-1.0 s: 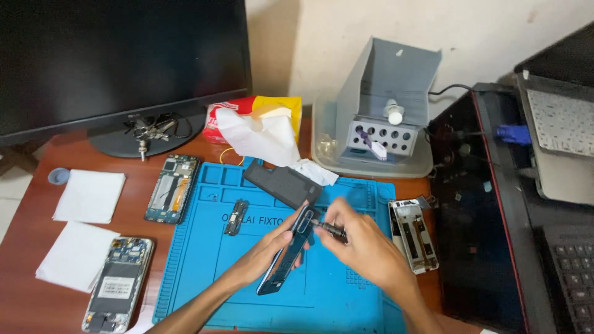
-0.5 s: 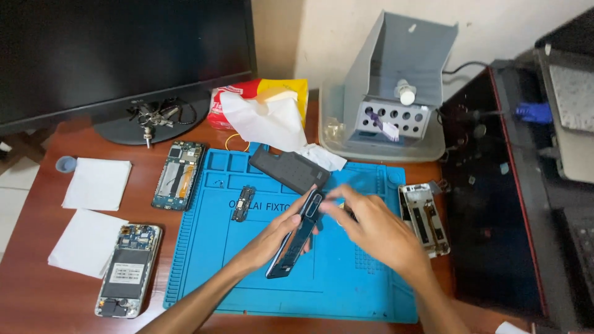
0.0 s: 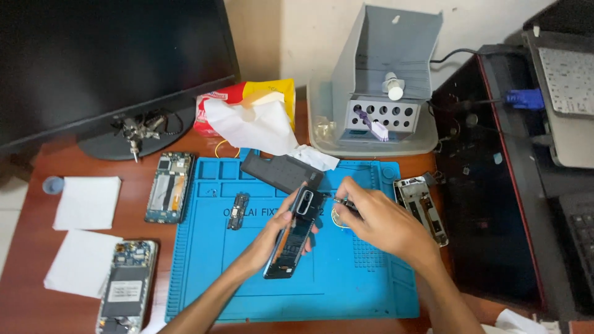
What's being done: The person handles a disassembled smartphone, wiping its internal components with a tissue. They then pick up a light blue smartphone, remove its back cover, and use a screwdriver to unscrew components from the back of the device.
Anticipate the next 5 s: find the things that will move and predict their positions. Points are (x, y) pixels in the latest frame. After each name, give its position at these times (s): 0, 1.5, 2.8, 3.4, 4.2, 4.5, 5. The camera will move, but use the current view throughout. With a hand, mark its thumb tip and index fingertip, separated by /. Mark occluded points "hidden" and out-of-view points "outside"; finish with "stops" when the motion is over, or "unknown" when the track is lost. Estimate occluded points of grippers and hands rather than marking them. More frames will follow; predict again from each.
black smartphone with back cover removed: (294, 232) (268, 197) (266, 197) (270, 199) (271, 198) (270, 200) (266, 201)
small black precision screwdriver: (348, 205) (331, 210) (324, 212) (323, 217) (328, 217) (327, 216) hidden
left hand: (290, 210)/(307, 187) (277, 200)/(282, 175) (292, 207)/(290, 184) (294, 211)/(295, 192) (291, 214)/(291, 192) (294, 211)/(292, 188) (291, 210)/(294, 186)
right hand: (341, 210)/(341, 208) (332, 219)/(324, 206) (319, 217)/(318, 209) (321, 218)/(323, 211) (320, 214)/(321, 219) (320, 213)/(318, 217) (339, 208)/(331, 203)

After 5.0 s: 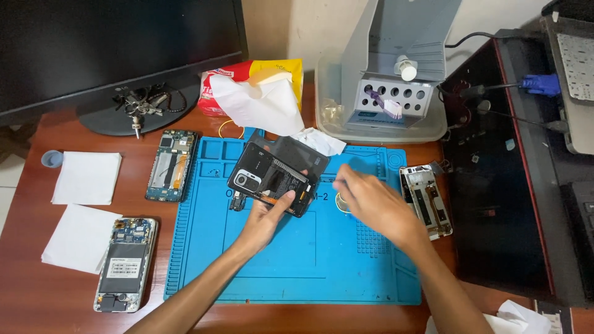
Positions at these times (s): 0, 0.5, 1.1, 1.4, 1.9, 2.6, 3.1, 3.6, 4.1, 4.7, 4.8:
small black precision screwdriver: hidden hidden (359, 184) (358, 183) (349, 186) (335, 191) (331, 191) (335, 196) stops
right hand: (346, 191)/(337, 186) (342, 183)/(345, 194) (357, 182)/(356, 196) (355, 181)/(355, 194) (351, 181)/(335, 171) (328, 194)/(329, 188) (328, 182)/(341, 208) (329, 196)/(337, 199) (327, 198)/(335, 198) (330, 199)/(333, 193) (324, 203)/(330, 181)

